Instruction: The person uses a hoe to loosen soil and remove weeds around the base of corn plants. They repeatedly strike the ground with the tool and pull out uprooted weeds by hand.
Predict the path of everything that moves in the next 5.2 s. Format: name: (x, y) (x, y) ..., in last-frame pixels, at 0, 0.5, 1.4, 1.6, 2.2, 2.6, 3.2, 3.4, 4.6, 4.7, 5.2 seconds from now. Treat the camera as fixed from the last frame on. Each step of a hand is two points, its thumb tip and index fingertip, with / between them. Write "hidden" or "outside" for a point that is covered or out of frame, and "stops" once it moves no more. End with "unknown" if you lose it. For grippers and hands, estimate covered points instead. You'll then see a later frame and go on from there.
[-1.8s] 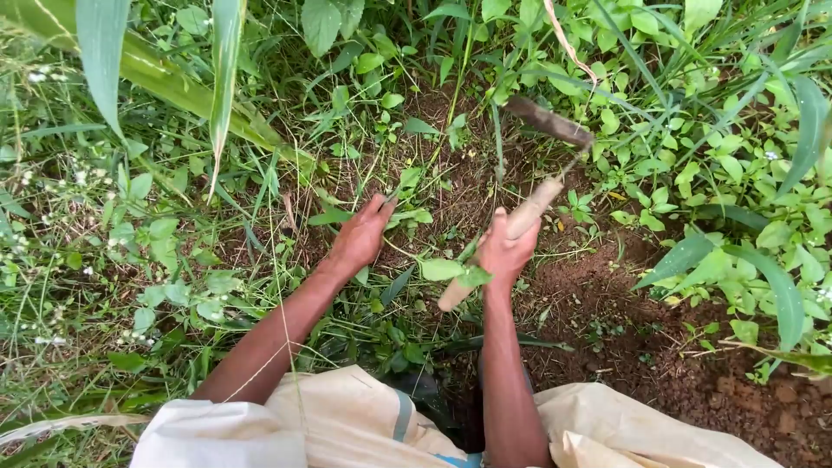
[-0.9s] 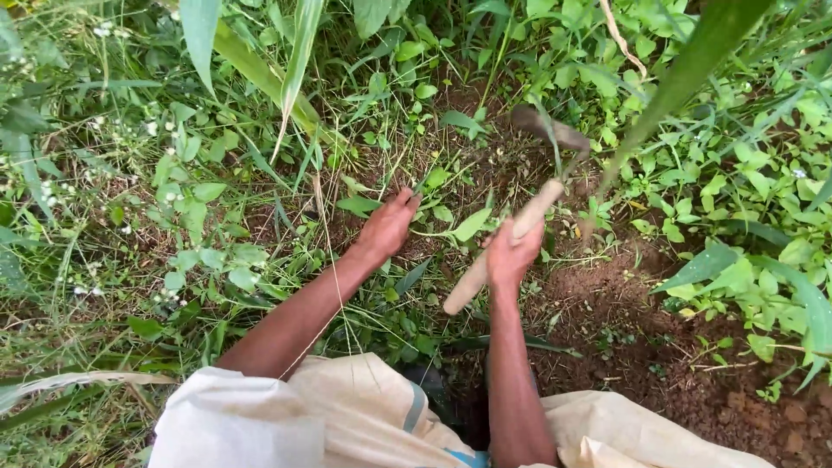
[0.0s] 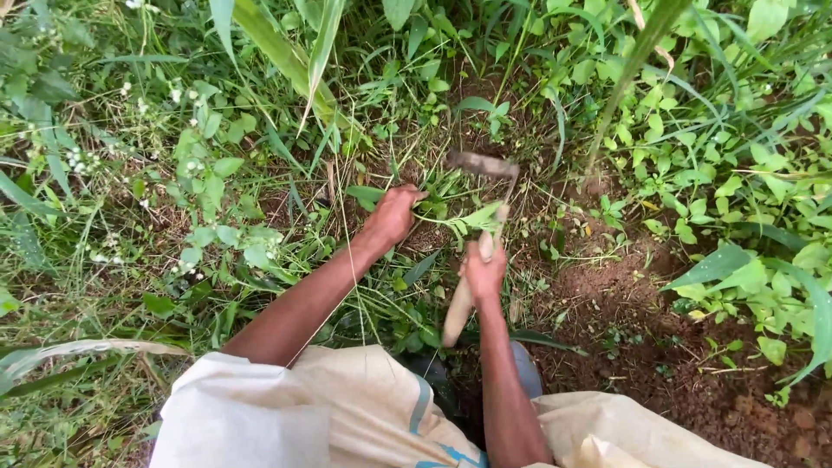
hand hoe with wooden handle: (490, 234) (497, 234) (447, 260) (441, 264) (484, 238) (535, 227) (552, 130) (576, 106) (503, 232) (503, 232) (503, 245)
bunch of broad-leaved weeds: (451, 213) (448, 216) (405, 210) (365, 209) (355, 239) (355, 239) (355, 239) (355, 239) hidden hidden hidden
left hand: (417, 195)/(422, 192) (417, 207)/(413, 205) (372, 241)/(368, 229) (384, 271)/(374, 228) (422, 218)/(405, 173) (416, 258)/(419, 232) (425, 271)/(422, 274) (444, 312)/(435, 315) (430, 216)/(433, 207) (428, 219)/(431, 215) (442, 231)/(431, 193)
right hand: (473, 246)/(477, 237) (478, 246)/(482, 241) (419, 269)/(420, 266) (413, 271)/(417, 271) (473, 268)/(473, 259) (505, 245)/(507, 240) (527, 153)/(536, 153) (547, 138)/(557, 145) (495, 260)/(493, 253) (494, 260)/(494, 255) (492, 273)/(490, 273)

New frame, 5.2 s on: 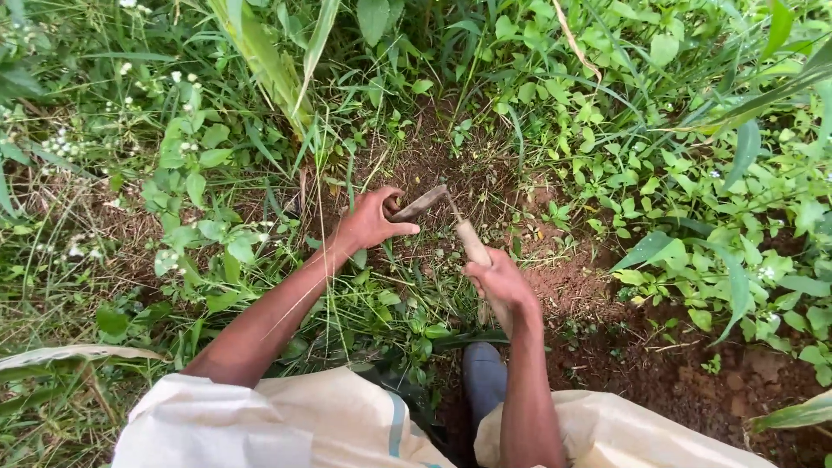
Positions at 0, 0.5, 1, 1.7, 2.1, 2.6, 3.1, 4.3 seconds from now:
hand hoe with wooden handle: (472, 243) (457, 245) (461, 236) (355, 197) (356, 208) (356, 215) (356, 223) (332, 206)
white-flowered weed clump: (198, 186) (198, 186) (198, 186) (186, 241) (226, 295) (219, 305) (205, 297) (203, 292)
left hand: (415, 233)/(402, 198) (400, 225)/(403, 227) (382, 230)/(387, 210) (295, 203)/(271, 214) (311, 215)/(307, 219) (293, 212)/(287, 214) (292, 223)/(325, 240) (308, 222)/(335, 258)
right hand: (464, 270)/(462, 270) (451, 272)/(450, 270) (453, 259)/(452, 259) (347, 218)/(349, 222) (341, 226)/(358, 216) (342, 236)/(358, 225) (345, 240)/(351, 235) (333, 225)/(340, 207)

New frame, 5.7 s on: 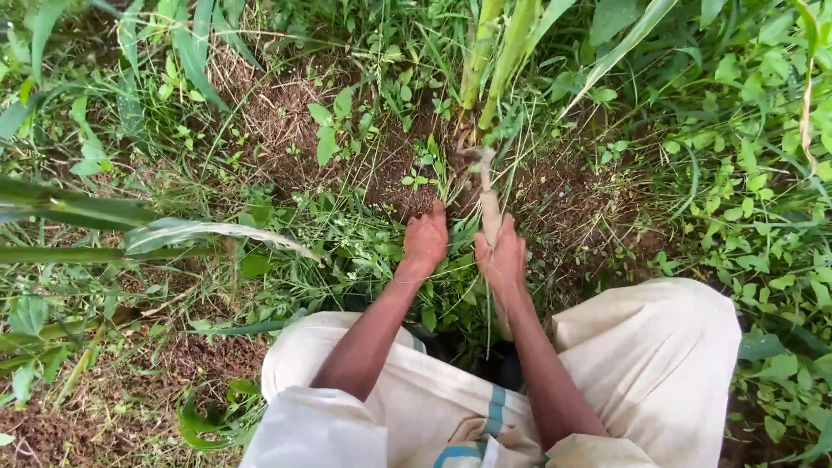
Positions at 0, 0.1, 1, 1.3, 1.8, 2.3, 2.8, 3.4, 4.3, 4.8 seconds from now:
hand hoe with wooden handle: (490, 217) (501, 214) (499, 214) (482, 216) (486, 208) (493, 212) (499, 226) (526, 231) (519, 218) (522, 224)
long thin grass stems: hidden hidden hidden hidden hidden hidden (506, 165) (506, 165) (496, 158) (487, 161)
left hand: (446, 220)/(442, 229) (446, 220)/(439, 222) (444, 232)/(444, 225) (440, 247)/(445, 227) (439, 253)/(444, 230) (439, 252)/(445, 235) (456, 276)/(452, 272) (495, 190)/(468, 166) (476, 184)/(479, 194) (464, 187)/(471, 193)
right hand: (479, 241)/(489, 227) (485, 233)/(496, 219) (485, 230)/(495, 213) (471, 237)/(483, 223) (474, 226)/(485, 212) (478, 223)/(484, 213) (483, 236)/(486, 234) (505, 241)/(504, 239) stops

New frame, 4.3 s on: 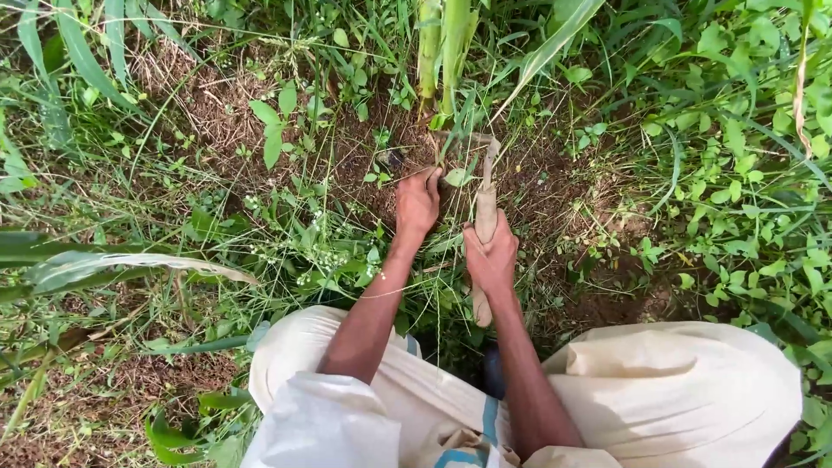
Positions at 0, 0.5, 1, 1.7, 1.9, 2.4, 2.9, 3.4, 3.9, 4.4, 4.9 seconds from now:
hand hoe with wooden handle: (485, 212) (490, 219) (510, 230) (517, 231) (532, 235) (532, 237) (557, 228) (509, 249) (564, 223) (570, 223) (572, 208)
long thin grass stems: (455, 149) (448, 152) (457, 156) (470, 194) (469, 201) (458, 227) (459, 266) hidden hidden hidden hidden
left hand: (438, 178)/(444, 188) (427, 181)/(436, 186) (439, 187)/(438, 186) (470, 213)/(475, 226) (469, 220)/(473, 233) (461, 249)/(453, 259) (478, 279)/(460, 276) (487, 215)/(471, 174) (448, 206)/(449, 200) (514, 183)/(527, 180) (511, 124)/(516, 83)
right hand: (470, 228)/(475, 224) (472, 231)/(473, 230) (484, 237)/(488, 240) (495, 241)/(495, 237) (504, 238)/(506, 238) (500, 236)/(502, 238) (533, 235)/(535, 233) (501, 277)/(500, 276) (543, 234)/(542, 237) (547, 215)/(542, 220) (553, 194)/(548, 201)

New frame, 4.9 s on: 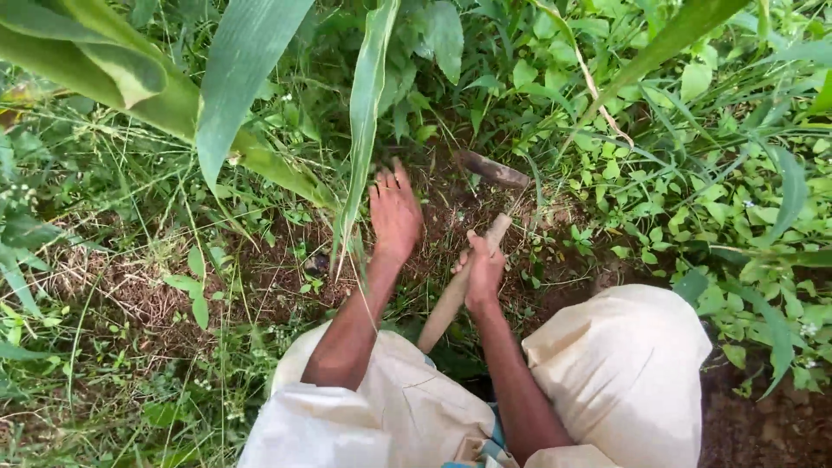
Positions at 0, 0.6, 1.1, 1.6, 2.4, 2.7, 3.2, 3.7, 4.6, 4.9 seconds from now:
hand hoe with wooden handle: (491, 239) (486, 223) (498, 221) (493, 216) (470, 258) (454, 280) (431, 284) (399, 332) (294, 398) (305, 408)
white-flowered weed clump: (273, 382) (273, 382) (273, 382) (273, 382) (273, 382) (273, 382) outside outside outside outside
small leafy weed tuft: (397, 159) (394, 195) (392, 196) (389, 203) (404, 222) (411, 259) hidden hidden hidden hidden
small grass tuft: hidden hidden hidden hidden hidden hidden hidden hidden (235, 432) (248, 420)
left hand: (407, 193)/(395, 160) (400, 226)/(398, 221) (396, 215)/(410, 227) (412, 222)/(412, 216) (424, 256)/(426, 261) (408, 271)/(402, 295) (389, 400)/(353, 388) (417, 455)/(408, 459) (255, 466)/(239, 460) (277, 440)/(283, 430)
right hand: (470, 235)/(470, 241) (464, 216)/(462, 225) (476, 218)/(476, 221) (468, 220)/(463, 223) (452, 272)/(453, 278) (435, 297)/(438, 300) (407, 295)/(416, 284) (388, 351)/(383, 357) (276, 414)/(285, 409) (301, 429)/(310, 424)

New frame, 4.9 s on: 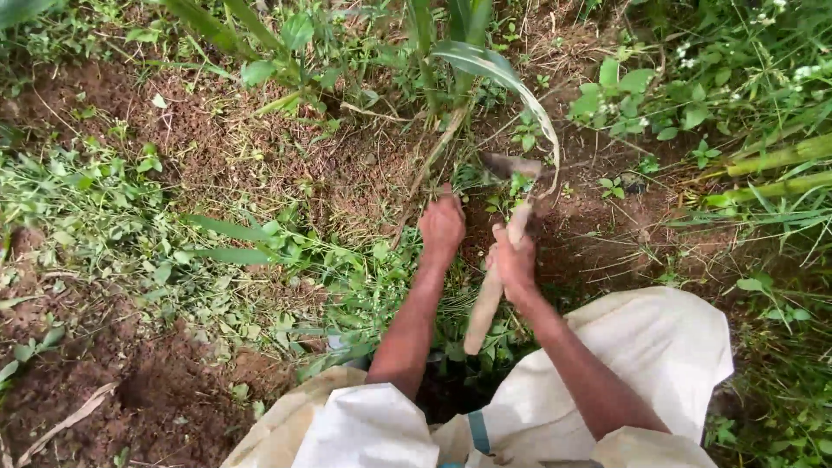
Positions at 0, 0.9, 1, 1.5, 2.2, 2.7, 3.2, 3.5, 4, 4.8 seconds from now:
hand hoe with wooden handle: (515, 227) (536, 205) (511, 216) (513, 219) (519, 236) (501, 240) (524, 240) (536, 237) (561, 230) (544, 238)
small grass tuft: (463, 177) (462, 179) (462, 180) (464, 184) (465, 188) (464, 198) (465, 200) (469, 189) (462, 184) (461, 205)
left hand: (454, 209)/(457, 209) (461, 217)/(456, 210) (460, 215)/(455, 208) (465, 211)/(459, 219) (461, 214)/(462, 219) (458, 219)/(462, 226) (458, 225)/(455, 221) (473, 218)/(460, 199) (474, 197)/(468, 192) (467, 217)/(460, 213)
right hand: (497, 231)/(496, 236) (518, 208)/(517, 207) (502, 225)/(506, 221) (498, 226)/(505, 225) (503, 238)/(504, 241) (490, 250)/(495, 247) (506, 249)/(510, 247) (518, 240)/(520, 238) (538, 233)/(540, 229) (524, 239)/(523, 240)

